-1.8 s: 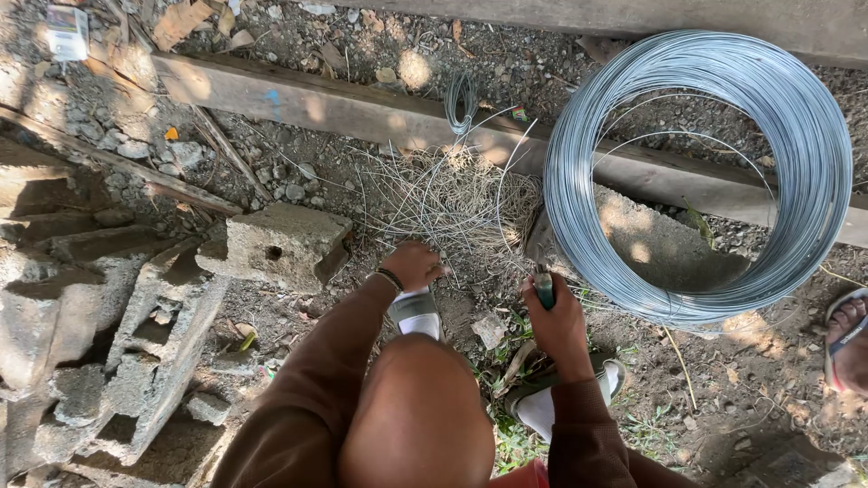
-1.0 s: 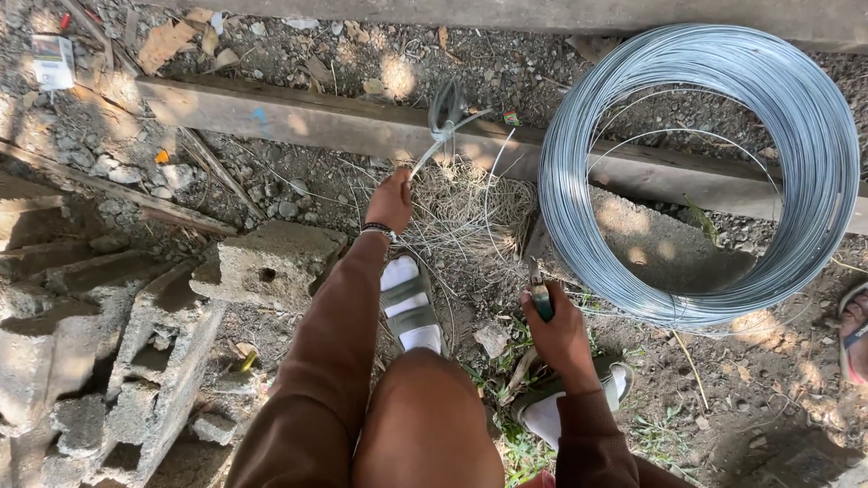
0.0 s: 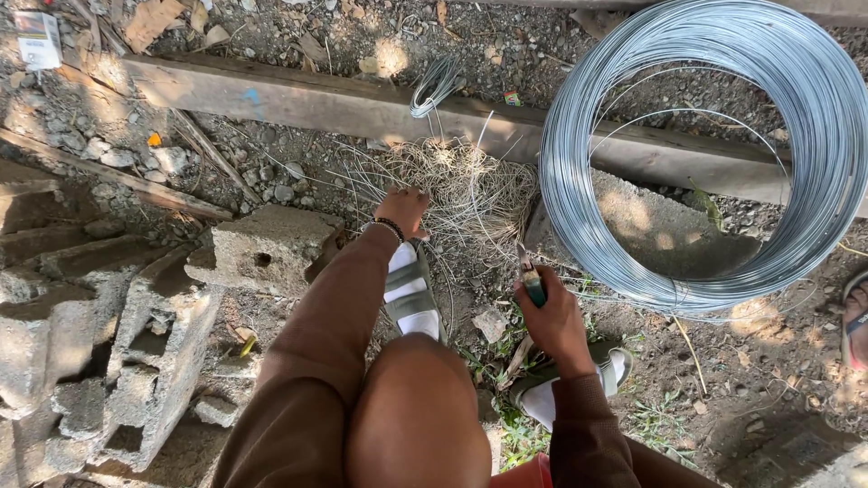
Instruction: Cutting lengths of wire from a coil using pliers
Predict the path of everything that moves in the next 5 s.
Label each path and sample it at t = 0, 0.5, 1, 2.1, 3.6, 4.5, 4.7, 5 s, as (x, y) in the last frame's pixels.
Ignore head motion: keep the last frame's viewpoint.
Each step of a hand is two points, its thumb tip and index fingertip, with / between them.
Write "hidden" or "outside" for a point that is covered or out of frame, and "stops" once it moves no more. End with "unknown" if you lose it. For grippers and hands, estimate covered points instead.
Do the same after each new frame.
green-handled pliers: (532, 281) (532, 279) (532, 278) (535, 279) (540, 275) (486, 265) (491, 286) (494, 296)
bundle of cut wire lengths: (420, 210) (417, 210) (407, 211) (391, 192) (333, 205) (313, 196) (426, 159) (439, 159)
left hand: (426, 233)/(422, 197) (412, 219)/(403, 218) (408, 216)/(422, 202) (391, 193)/(390, 178) (349, 200)/(342, 202) (332, 201)/(314, 205) (430, 167)/(431, 150) (463, 164)/(457, 156)
right hand: (515, 285)/(528, 273) (518, 281)/(527, 271) (519, 281)/(530, 268) (521, 285)/(530, 273) (529, 279)/(541, 250) (464, 273)/(487, 245) (472, 287)/(493, 273) (477, 299)/(492, 289)

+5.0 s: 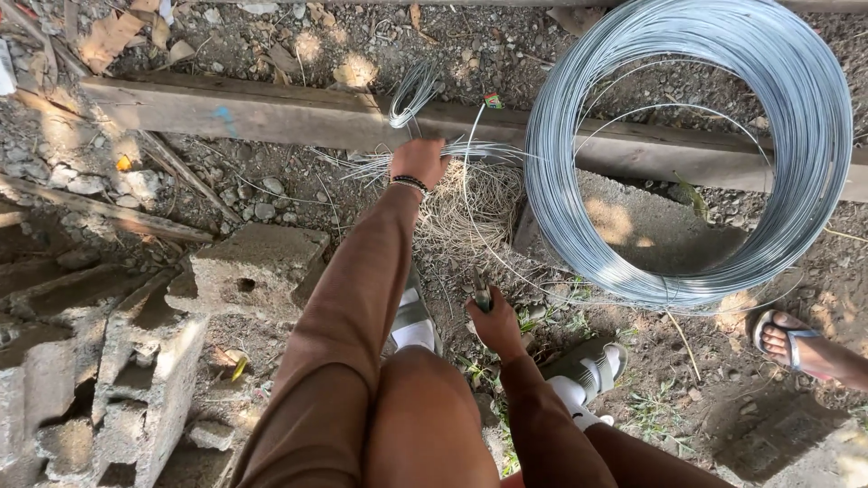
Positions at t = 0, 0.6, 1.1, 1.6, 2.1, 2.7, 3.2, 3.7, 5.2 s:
green-handled pliers: (483, 297) (467, 198) (461, 224) (388, 253) (478, 256) (470, 263) (486, 265) (444, 277) (452, 276)
bundle of cut wire lengths: (420, 159) (302, 144) (224, 238) (259, 268) (222, 250) (125, 261) (276, 215) (294, 165) (294, 165)
left hand: (445, 163)/(438, 154) (317, 117)/(315, 122) (297, 188)/(312, 193) (343, 199)/(362, 214) (326, 183)/(331, 211) (272, 144)/(315, 147) (279, 184)/(308, 184) (349, 217)/(336, 213) (285, 186)/(296, 197)
right hand: (465, 301)/(480, 290) (460, 206)/(478, 175) (462, 239)/(477, 222) (387, 258)/(390, 238) (455, 255)/(468, 259) (448, 268)/(458, 268) (465, 269)/(477, 267) (438, 283)/(450, 272) (443, 284)/(455, 268)

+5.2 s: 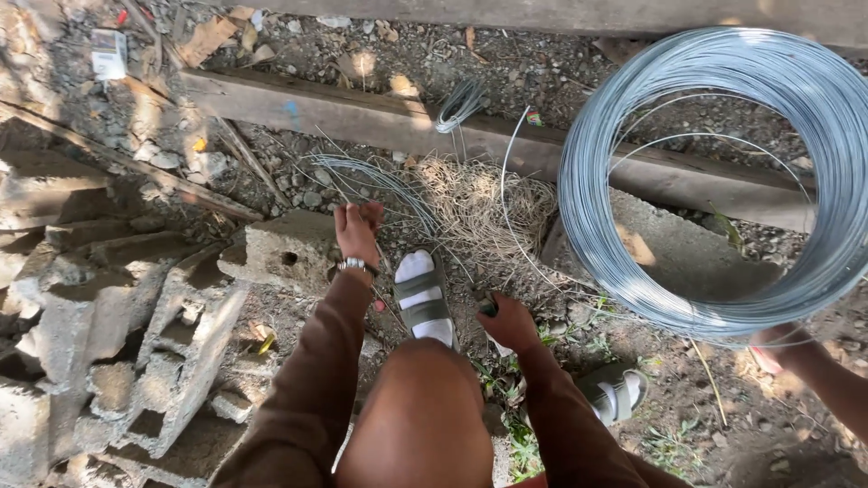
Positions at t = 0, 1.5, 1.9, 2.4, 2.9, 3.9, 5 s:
green-handled pliers: (487, 305) (500, 305) (472, 302) (547, 273) (536, 278) (526, 314) (516, 299)
single cut wire length: (378, 248) (412, 228) (438, 226) (521, 191) (508, 200) (484, 215) (489, 228)
curved strand of wire: (502, 190) (502, 190) (502, 190) (564, 195) (573, 217) (626, 338) (606, 370)
left hand: (350, 202)/(358, 212) (425, 213)/(408, 201) (420, 180)/(445, 185) (529, 131)/(538, 115) (521, 126)/(543, 124) (489, 129)/(512, 139) (505, 145)/(534, 110)
right hand: (478, 311)/(490, 298) (490, 312)/(496, 297) (469, 309)/(472, 286) (544, 280)/(548, 263) (539, 290)/(544, 267) (565, 277)/(558, 271) (545, 266)/(538, 263)

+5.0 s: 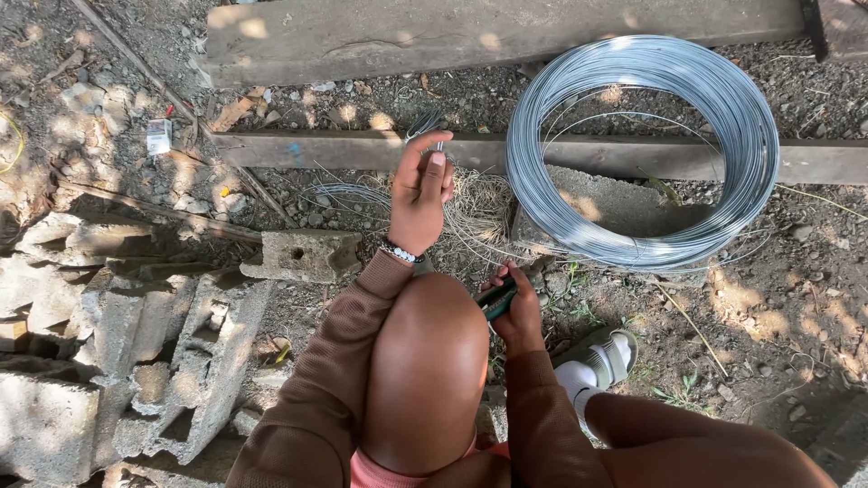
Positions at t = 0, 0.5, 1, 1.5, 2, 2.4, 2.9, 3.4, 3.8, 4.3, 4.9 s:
green-handled pliers: (498, 297) (501, 294) (499, 293) (505, 291) (508, 289) (508, 292) (506, 298) (509, 305) (537, 328) (534, 340) (569, 326)
single cut wire length: (453, 228) (453, 224) (451, 221) (449, 221) (448, 215) (447, 213) (429, 217) (434, 232) (432, 225) (437, 226) (445, 222)
curved strand of wire: (458, 224) (456, 221) (453, 219) (451, 220) (446, 215) (441, 212) (421, 218) (426, 232) (424, 227) (431, 228) (440, 225)
left hand: (435, 157)/(446, 133) (434, 160)/(453, 139) (425, 156)/(455, 150) (416, 153)/(438, 168) (413, 132)/(432, 149) (409, 129)/(426, 141) (533, 211)/(538, 196) (508, 271)/(491, 279) (512, 265)/(493, 278) (520, 263)/(515, 270) (525, 269)/(513, 276)
right hand: (515, 265)/(511, 264) (525, 261)/(517, 256) (523, 260)/(519, 260) (529, 261)/(524, 259) (533, 260)/(528, 261) (531, 262)/(526, 272) (526, 269)/(520, 272) (528, 275)/(520, 287) (541, 321)/(536, 302) (537, 327)/(533, 321) (581, 300)/(538, 305)

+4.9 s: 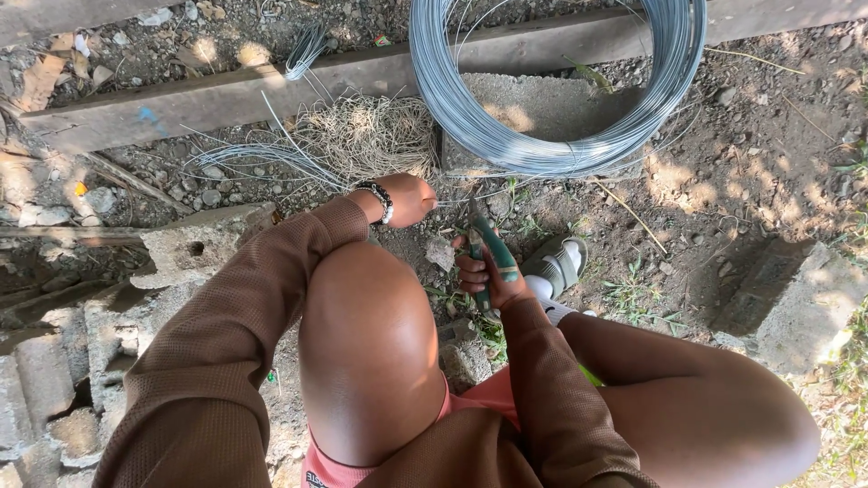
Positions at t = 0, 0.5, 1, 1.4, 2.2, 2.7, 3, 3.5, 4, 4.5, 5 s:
green-handled pliers: (490, 253) (479, 253) (475, 252) (471, 240) (474, 232) (471, 243) (474, 255) (495, 159) (481, 173) (496, 176) (500, 171)
single cut wire length: (325, 172) (328, 174) (328, 174) (330, 173) (332, 172) (327, 188) (304, 196) (180, 139) (222, 185) (206, 184) outside
curved strand of wire: (328, 171) (330, 172) (329, 173) (331, 171) (333, 171) (329, 187) (306, 194) (174, 140) (226, 179) hidden hidden
left hand: (431, 205)/(422, 214) (433, 211)/(417, 222) (431, 209)/(420, 218) (434, 207)/(422, 218) (436, 210)/(425, 218) (424, 223)/(410, 233) (384, 190)/(385, 195) (163, 109)/(175, 115) (203, 160)/(212, 163) (200, 167)/(214, 168) outside
right hand: (496, 223)/(454, 239) (490, 219)/(446, 232) (470, 230)/(453, 237) (462, 229)/(457, 234) (452, 244)/(473, 258) (450, 252)/(463, 262) (462, 274)/(476, 276) (503, 175)/(509, 168) (484, 193)/(491, 186) (488, 195)/(492, 182) (490, 190)/(500, 171)

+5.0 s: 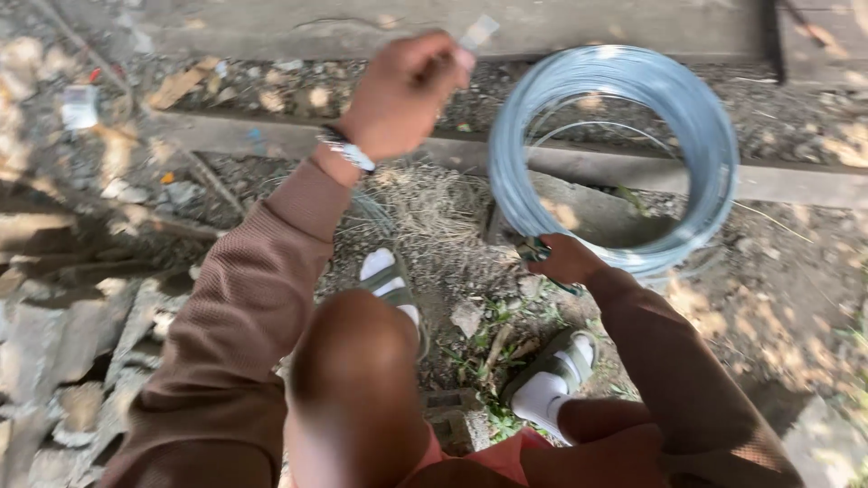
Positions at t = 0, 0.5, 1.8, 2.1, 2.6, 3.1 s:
green-handled pliers: (540, 253) (753, 309) (839, 318) (818, 307) (801, 312) (745, 247)
single cut wire length: (448, 68) (512, 207) (470, 206) (463, 220) (496, 235) (535, 219)
left hand: (468, 63)/(468, 81) (517, 200)/(500, 197) (467, 191)/(462, 201) (470, 220)/(467, 225) (509, 240)/(506, 245) (544, 242)/(535, 240)
right hand: (529, 268)/(539, 254) (726, 338)/(744, 303) (804, 339)/(834, 299) (791, 329)/(818, 297) (775, 328)/(800, 291) (716, 241)/(717, 246)

